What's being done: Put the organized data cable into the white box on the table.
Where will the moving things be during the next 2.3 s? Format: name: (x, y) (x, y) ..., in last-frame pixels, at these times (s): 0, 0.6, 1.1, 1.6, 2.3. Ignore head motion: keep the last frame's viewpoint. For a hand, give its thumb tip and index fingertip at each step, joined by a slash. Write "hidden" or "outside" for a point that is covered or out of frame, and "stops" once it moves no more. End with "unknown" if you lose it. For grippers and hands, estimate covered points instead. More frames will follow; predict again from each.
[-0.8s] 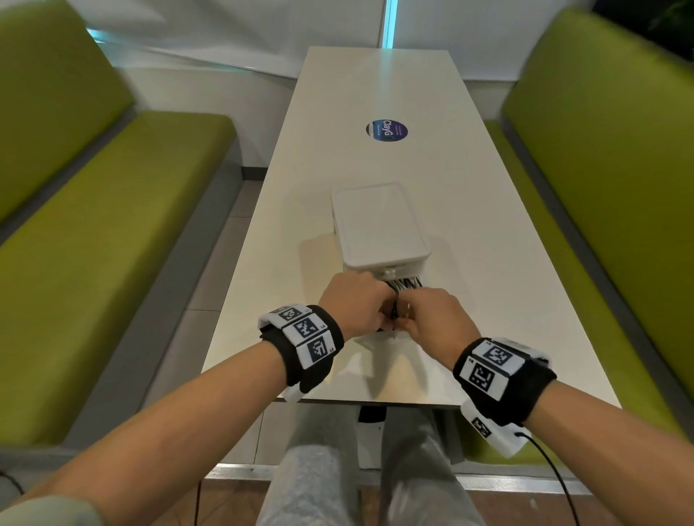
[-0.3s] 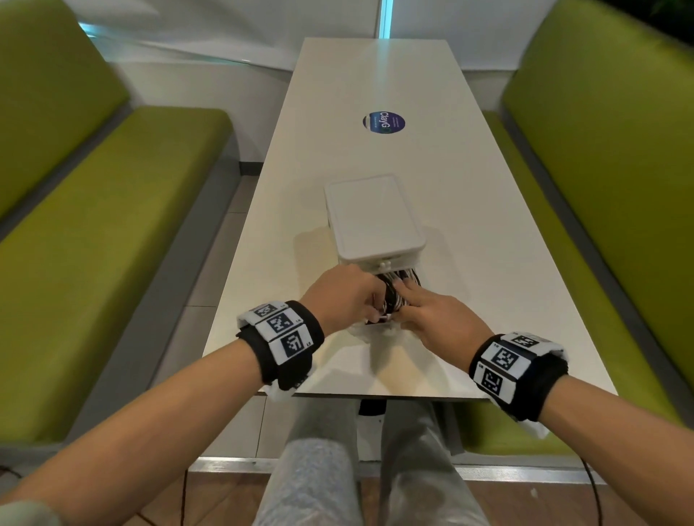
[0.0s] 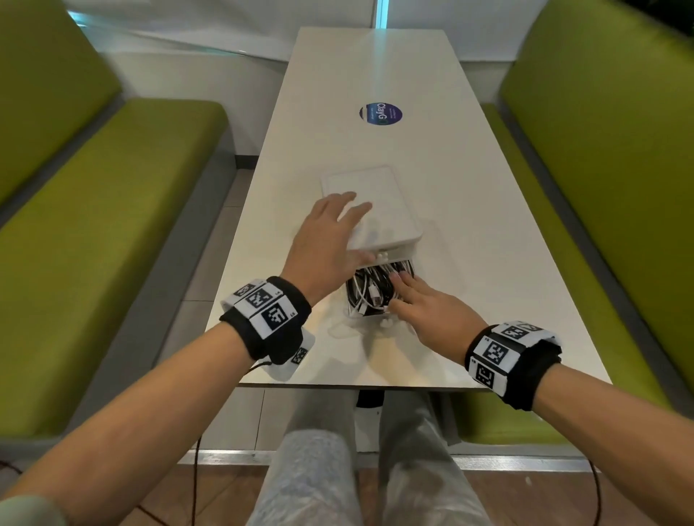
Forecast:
coiled black and white data cables: (374, 287) (369, 281) (364, 278) (367, 279) (375, 274)
clear plastic drawer: (380, 296) (376, 289) (370, 282) (370, 284) (376, 278)
left hand: (375, 254)/(370, 211) (358, 251)/(369, 215) (358, 249)/(369, 216) (360, 250)/(371, 223) (352, 286)/(372, 220)
right hand: (425, 331)/(403, 316) (411, 316)/(388, 286) (400, 302)/(388, 287) (387, 298)/(385, 230) (386, 280)/(393, 227)

